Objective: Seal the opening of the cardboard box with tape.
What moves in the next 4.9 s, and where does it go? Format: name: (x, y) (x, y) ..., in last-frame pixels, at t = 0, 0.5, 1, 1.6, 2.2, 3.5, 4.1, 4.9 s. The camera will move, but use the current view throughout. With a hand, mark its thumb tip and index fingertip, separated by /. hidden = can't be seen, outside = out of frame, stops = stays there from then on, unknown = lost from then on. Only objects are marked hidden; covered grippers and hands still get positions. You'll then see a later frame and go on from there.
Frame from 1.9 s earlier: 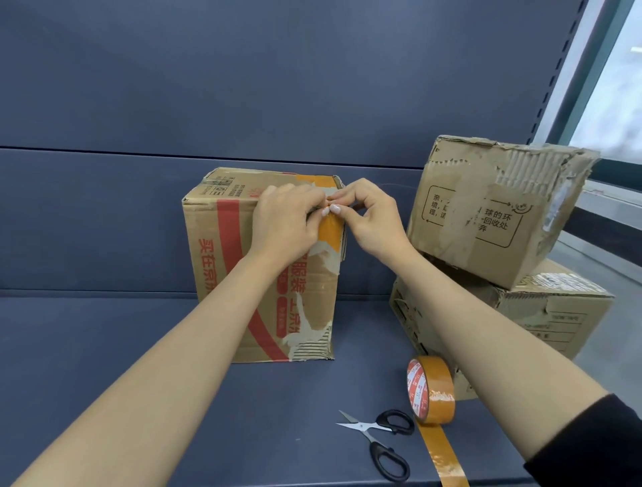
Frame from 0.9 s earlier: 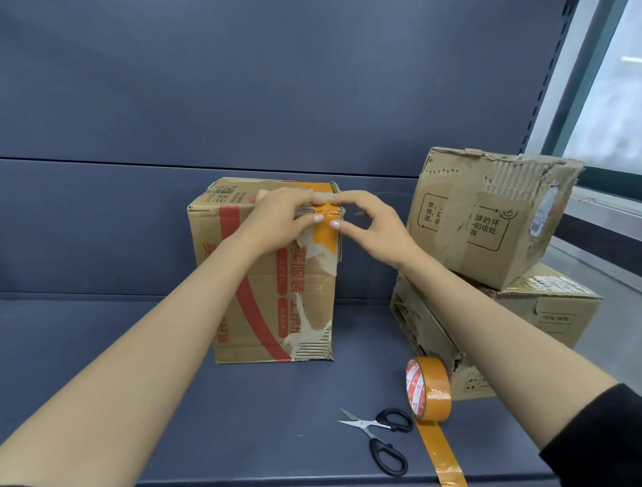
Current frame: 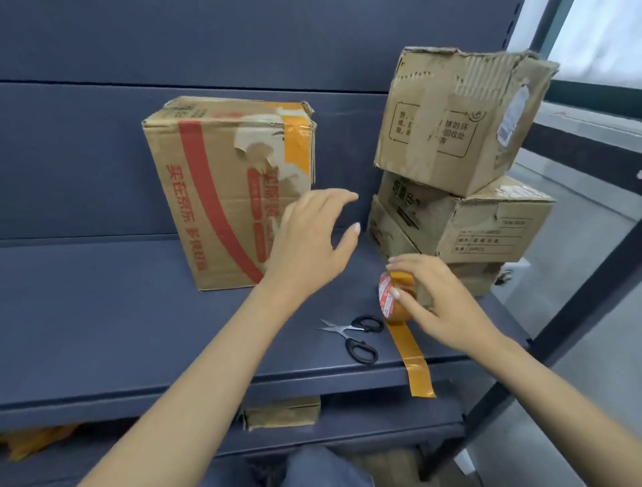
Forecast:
orange tape roll: (397, 296) (400, 293) (399, 291) (375, 225) (400, 281) (442, 317) (443, 316) (407, 297)
left hand: (353, 225)/(353, 197) (419, 309)/(403, 304) (413, 292)/(415, 292) (391, 240)/(397, 236) (406, 310)/(402, 298) (436, 341)/(426, 320) (459, 338)/(443, 338) (414, 299)/(407, 288)
right hand: (393, 288)/(386, 267) (433, 378)/(436, 399) (423, 380)/(417, 397) (469, 385)/(472, 417) (493, 456)/(493, 483) (451, 456)/(452, 483) (453, 459)/(453, 484) (452, 460)/(446, 483)

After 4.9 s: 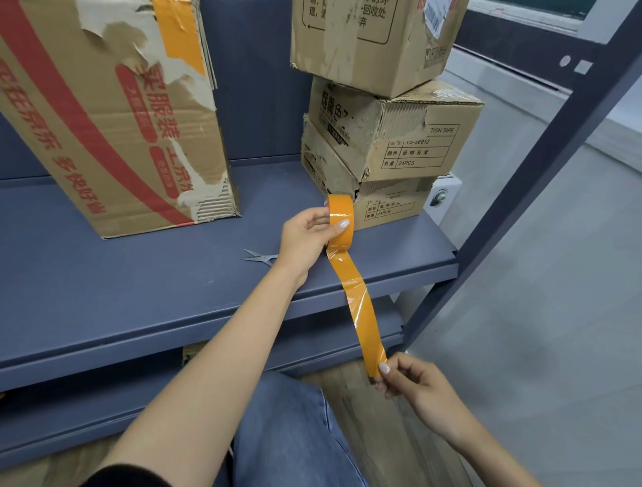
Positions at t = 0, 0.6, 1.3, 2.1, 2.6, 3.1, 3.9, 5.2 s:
black-handled scissors: (269, 260) (269, 260) (269, 260) (269, 260) (269, 260) (277, 264) (400, 302) (404, 328)
left hand: (346, 223)/(339, 212) (346, 226)/(335, 223) (355, 260)/(339, 231) (384, 362)/(380, 362) (380, 363)/(374, 363) (375, 368)/(372, 364) (376, 357)/(373, 363) (371, 380)/(365, 385)
right hand: (381, 365)/(377, 385) (392, 367)/(390, 387) (387, 367)/(383, 387) (390, 363)/(379, 382) (392, 348)/(410, 386) (279, 270)/(290, 240) (402, 322)/(410, 308) (412, 332)/(414, 342)

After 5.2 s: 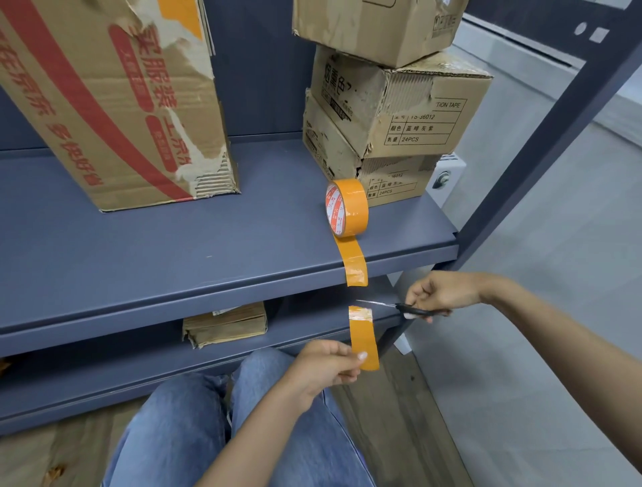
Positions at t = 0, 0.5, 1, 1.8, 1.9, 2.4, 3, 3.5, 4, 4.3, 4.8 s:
black-handled scissors: (401, 307) (424, 255) (397, 225) (399, 230) stops
cut strip of orange tape: (363, 338) (344, 317) (345, 291) (322, 251) (315, 238) (202, 59) outside outside outside outside outside
left hand: (367, 356)/(362, 361) (344, 323)/(340, 327) (345, 296)/(341, 299) (324, 266)/(318, 264) (316, 257)/(312, 258) (219, 101)/(221, 116) outside outside outside outside outside
right hand: (410, 311)/(411, 320) (426, 268)/(423, 247) (398, 236)/(404, 209) (316, 229)/(313, 228) (309, 211)/(310, 211) (184, 0)/(186, 4) outside outside outside outside outside

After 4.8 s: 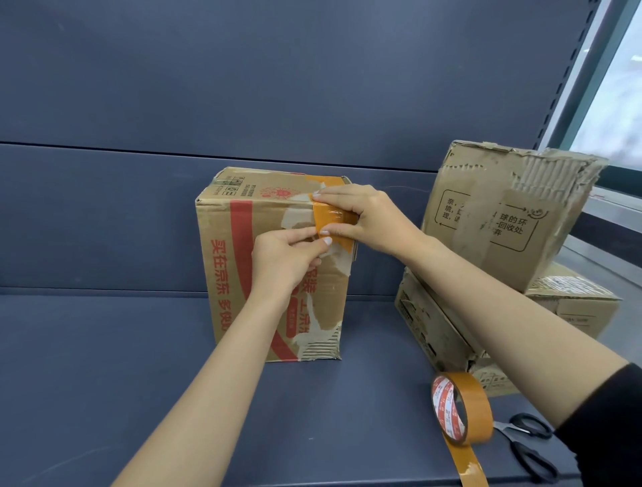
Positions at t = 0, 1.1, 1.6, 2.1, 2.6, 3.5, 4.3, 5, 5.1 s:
cardboard box with red stripe: (276, 266) (276, 266) (276, 266) (276, 266) (276, 266) (282, 272) (277, 348) stops
left hand: (330, 236)/(324, 231) (318, 218)/(318, 193) (322, 202)/(321, 198) (315, 200)/(313, 198) (312, 210)/(312, 174) (235, 339)/(206, 311) (207, 331)/(192, 307) (213, 319)/(194, 303) (202, 330)/(184, 312)
right hand: (322, 229)/(317, 194) (328, 218)/(323, 193) (332, 207)/(327, 200) (344, 210)/(341, 200) (330, 244)/(359, 196) (338, 342)/(354, 303) (325, 386)/(359, 311) (331, 377)/(366, 304) (363, 389)/(381, 320)

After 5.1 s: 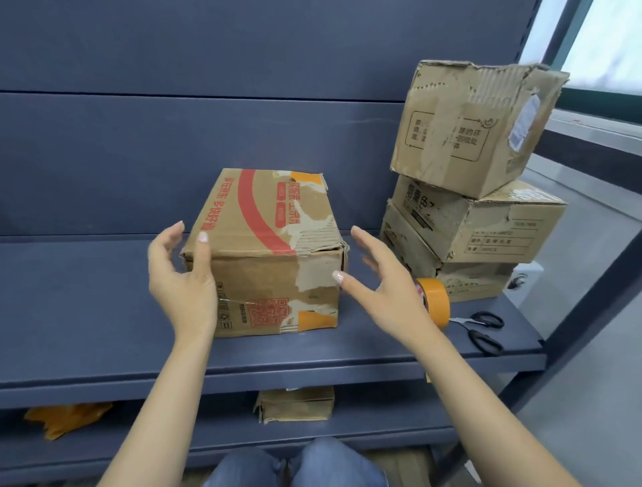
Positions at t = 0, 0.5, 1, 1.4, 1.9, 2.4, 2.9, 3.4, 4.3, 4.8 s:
orange tape roll: (432, 302) (432, 302) (432, 304) (427, 300) (424, 294) (379, 263) (416, 286) (417, 290) stops
left hand: (199, 234)/(183, 223) (427, 323)/(423, 310) (449, 306)/(426, 328) (437, 287)/(443, 294) (432, 293)/(439, 293) (390, 285)/(394, 266) (421, 315)/(413, 308) (414, 317)/(407, 291) (473, 453)/(467, 455) (467, 458)/(462, 456)
right hand: (333, 272)/(350, 224) (473, 376)/(468, 385) (437, 364)/(431, 387) (436, 371)/(434, 387) (449, 367)/(447, 385) (484, 401)/(483, 422) (508, 426)/(495, 449) (485, 451)/(481, 474) (481, 465)/(473, 482) (509, 410)/(500, 450)

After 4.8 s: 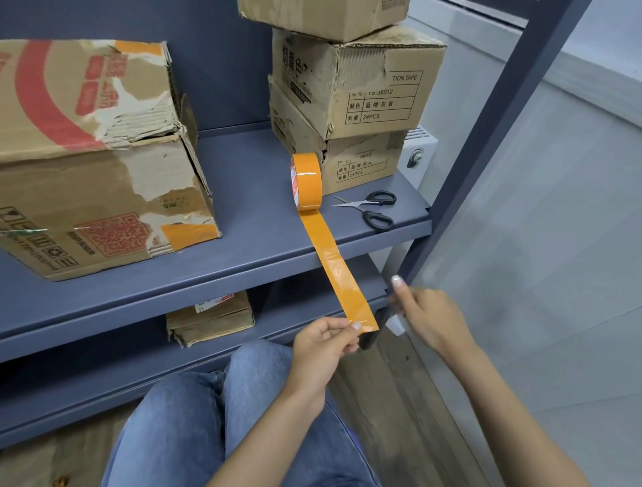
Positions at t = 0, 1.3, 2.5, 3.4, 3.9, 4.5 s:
black-handled scissors: (369, 208) (386, 275) (381, 287) (371, 209) (368, 218) hidden
cut strip of orange tape: hidden hidden (346, 330) (319, 278) (303, 227) (254, 202)
left hand: (358, 326)/(355, 325) (350, 329)/(349, 329) (345, 350)/(342, 349) (305, 293)/(312, 287) (286, 241)/(293, 239) (248, 212)/(253, 213)
right hand: (392, 276)/(391, 311) (380, 292)/(401, 289) (374, 300)/(404, 295) (375, 217)/(380, 195) (321, 237)/(321, 195) (259, 196)/(258, 194)

